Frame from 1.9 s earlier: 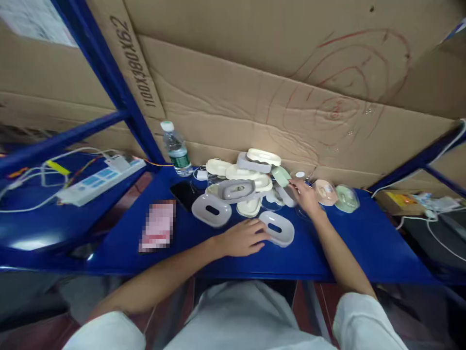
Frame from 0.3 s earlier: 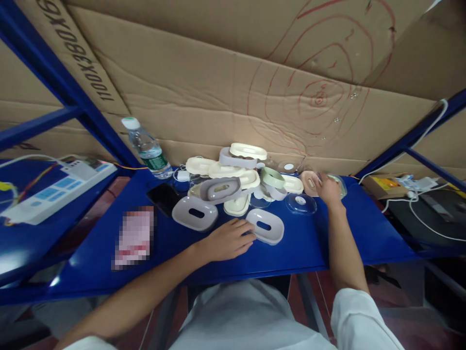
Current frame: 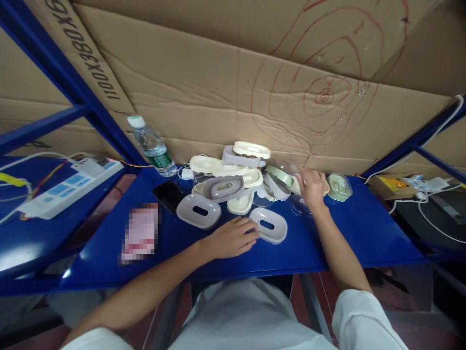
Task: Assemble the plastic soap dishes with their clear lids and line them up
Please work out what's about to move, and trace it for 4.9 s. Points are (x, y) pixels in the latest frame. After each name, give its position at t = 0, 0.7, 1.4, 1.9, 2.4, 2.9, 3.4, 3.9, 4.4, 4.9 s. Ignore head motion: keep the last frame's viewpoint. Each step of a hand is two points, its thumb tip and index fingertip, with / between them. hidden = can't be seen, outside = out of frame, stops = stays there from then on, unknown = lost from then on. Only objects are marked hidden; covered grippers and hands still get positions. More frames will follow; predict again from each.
pink slotted soap tray: (316, 181) (316, 178) (309, 173) (310, 175) (310, 171) (280, 159) (282, 164) stops
clear plastic lid: (339, 185) (339, 185) (339, 185) (339, 185) (339, 185) (339, 185) (339, 185) (337, 182) (339, 184) (282, 170)
right hand: (297, 175)/(295, 167) (309, 180)/(312, 179) (318, 173)/(317, 173) (310, 173)/(314, 175) (308, 176)/(315, 174) (283, 164)/(283, 159) (308, 164)/(306, 157) (328, 183)/(344, 178) (337, 178)/(346, 175) (274, 185)/(283, 163)

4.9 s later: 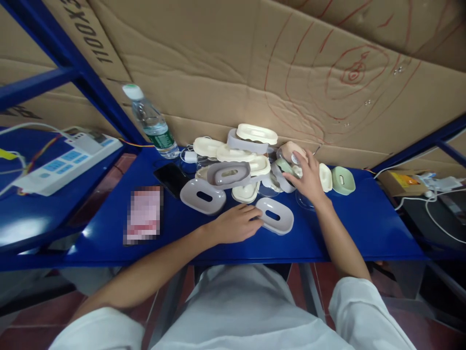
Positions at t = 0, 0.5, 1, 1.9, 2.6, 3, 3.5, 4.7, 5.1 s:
grey slotted soap tray: (275, 216) (275, 216) (275, 216) (275, 216) (269, 226) (264, 233) (264, 233) (262, 234) (273, 221)
green slotted soap tray: (343, 180) (343, 176) (329, 169) (301, 156) (306, 160) stops
clear plastic lid: (293, 158) (282, 176) stops
left hand: (258, 225)/(259, 226) (258, 227)/(261, 226) (260, 228)/(262, 226) (259, 227)/(266, 223) (263, 239)/(258, 235) (222, 223)/(232, 216) (208, 217)/(217, 209) (244, 236)/(250, 218) (252, 210)/(252, 198)
right hand: (283, 174)/(293, 151) (328, 174)/(337, 169) unknown

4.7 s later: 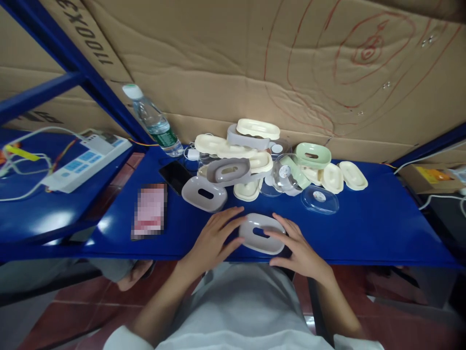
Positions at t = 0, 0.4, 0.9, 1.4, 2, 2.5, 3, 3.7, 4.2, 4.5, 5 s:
grey slotted soap tray: (262, 233) (275, 220) (281, 214) (261, 228) (260, 227) (259, 226) (259, 224) (252, 221) (333, 210) (343, 203) (343, 203)
clear plastic lid: (320, 200) (320, 200) (320, 200) (320, 200) (320, 200) (318, 217) (259, 222) (252, 219) (333, 207) (344, 201) (344, 201)
cream soap dish base: (248, 191) (249, 189) (252, 221) (260, 241) (260, 241) (258, 240) hidden hidden hidden hidden hidden
left hand: (243, 235)/(249, 217) (252, 208)/(253, 195) (241, 241)/(241, 234) (243, 243)/(250, 231) (244, 245)/(253, 233) (241, 243)/(247, 226) (243, 246)/(247, 225) (242, 238)/(241, 217) (239, 238)/(245, 229) (240, 237)/(245, 229) (241, 234)/(246, 227)
right hand: (269, 260)/(264, 233) (283, 242)/(280, 230) (290, 233)/(287, 224) (272, 251)/(266, 238) (287, 235)/(280, 221) (321, 234)/(321, 218) (269, 248)/(260, 231) (262, 237)/(251, 222) (338, 226)/(339, 208) (335, 185)/(338, 170) (329, 176)/(331, 179)

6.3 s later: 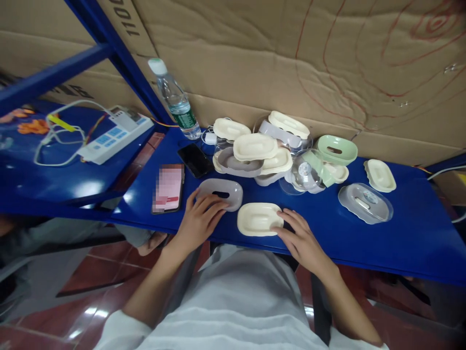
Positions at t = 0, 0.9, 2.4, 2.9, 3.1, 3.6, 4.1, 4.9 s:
grey slotted soap tray: (220, 194) (265, 216) (261, 223) (265, 218) (266, 218) (261, 218) stops
clear plastic lid: (306, 171) (306, 171) (306, 171) (306, 171) (306, 171) (306, 171) (306, 171) (326, 176)
cream soap dish base: (260, 219) (262, 233) (257, 240) (264, 234) (266, 232) hidden hidden hidden
cream base with grey tray: (285, 128) (217, 196) (274, 122) (270, 127) stops
left hand: (220, 209)/(227, 204) (227, 221)/(228, 209) (266, 133)/(271, 126) (259, 189)/(267, 172) (249, 238)/(254, 227) (247, 234)/(246, 229) (241, 227)/(242, 223) (245, 229)/(245, 223)
right hand: (283, 236)/(271, 231) (283, 234)/(273, 217) (273, 237)/(270, 224) (277, 234)/(274, 222) (277, 233)/(273, 222) (344, 217)/(341, 209) (407, 177)/(403, 171) (337, 166)/(339, 157)

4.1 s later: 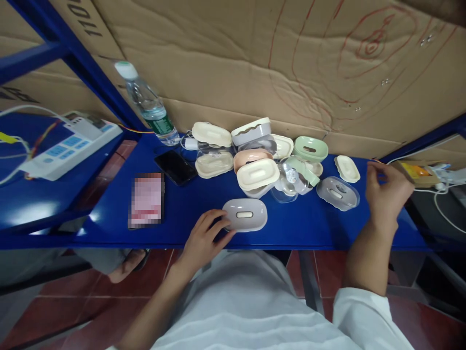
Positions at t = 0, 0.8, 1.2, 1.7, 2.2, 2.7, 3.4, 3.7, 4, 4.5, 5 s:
grey slotted soap tray: (245, 215) (247, 215) (249, 222) (250, 222) (247, 221) (296, 226) (365, 209) stops
clear plastic lid: (291, 176) (302, 171) (263, 223) (251, 222) (249, 220) (298, 224) (367, 207) stops
cream soap dish base: (258, 174) (258, 174) (258, 174) (258, 174) (258, 174) (258, 174) (258, 174) (258, 174) (256, 175) (250, 208) (254, 215)
left hand: (231, 229)/(232, 225) (235, 231)/(235, 225) (236, 241)/(235, 237) (235, 238)/(238, 228) (233, 234)/(235, 226) (232, 232)/(236, 223) (231, 228)/(235, 223) (230, 228)/(234, 223) (231, 228)/(235, 224) (221, 210)/(228, 192) (235, 165)/(234, 157)
right hand: (366, 167)/(363, 162) (312, 162)/(313, 155) (271, 218)/(264, 208) (258, 221)/(253, 212) (246, 242)/(243, 220) (287, 242)/(291, 224) (356, 210)/(374, 203) (320, 201)/(320, 189) (266, 198)/(259, 185) (257, 227)/(248, 225) (258, 237)/(248, 229)

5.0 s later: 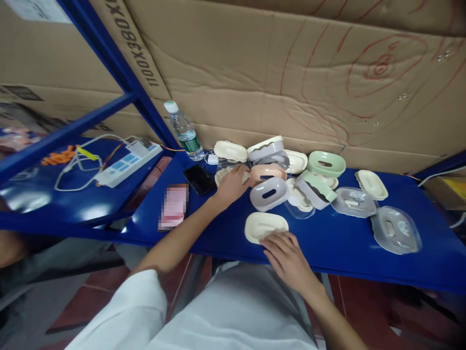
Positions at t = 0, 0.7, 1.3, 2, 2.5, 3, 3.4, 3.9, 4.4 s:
pink slotted soap tray: (267, 174) (241, 202) (267, 216) (259, 220) (272, 232) (267, 233) (274, 215) (263, 220) (271, 231)
clear plastic lid: hidden (254, 195) (254, 195) (254, 195) (254, 195) (254, 195) (258, 192) (279, 233) (292, 225)
cream soap dish base: (266, 227) (266, 222) (264, 232) (260, 233) (272, 247) hidden hidden hidden hidden
grey slotted soap tray: (269, 193) (228, 195) (211, 215) stops
left hand: (250, 177)/(249, 170) (221, 220)/(225, 207) (256, 240)/(255, 215) (249, 245)/(251, 230) (256, 258)/(259, 229) (256, 253)/(260, 234) (262, 198)/(259, 201) (253, 221)/(255, 234) (265, 253)/(259, 226)
right hand: (269, 250)/(259, 240) (274, 249)/(271, 229) (281, 241)/(280, 220) (279, 237)/(267, 226) (292, 252)/(282, 239) (284, 253)/(270, 245) (284, 240)/(274, 221) (285, 252)/(288, 238) (304, 232)/(300, 219)

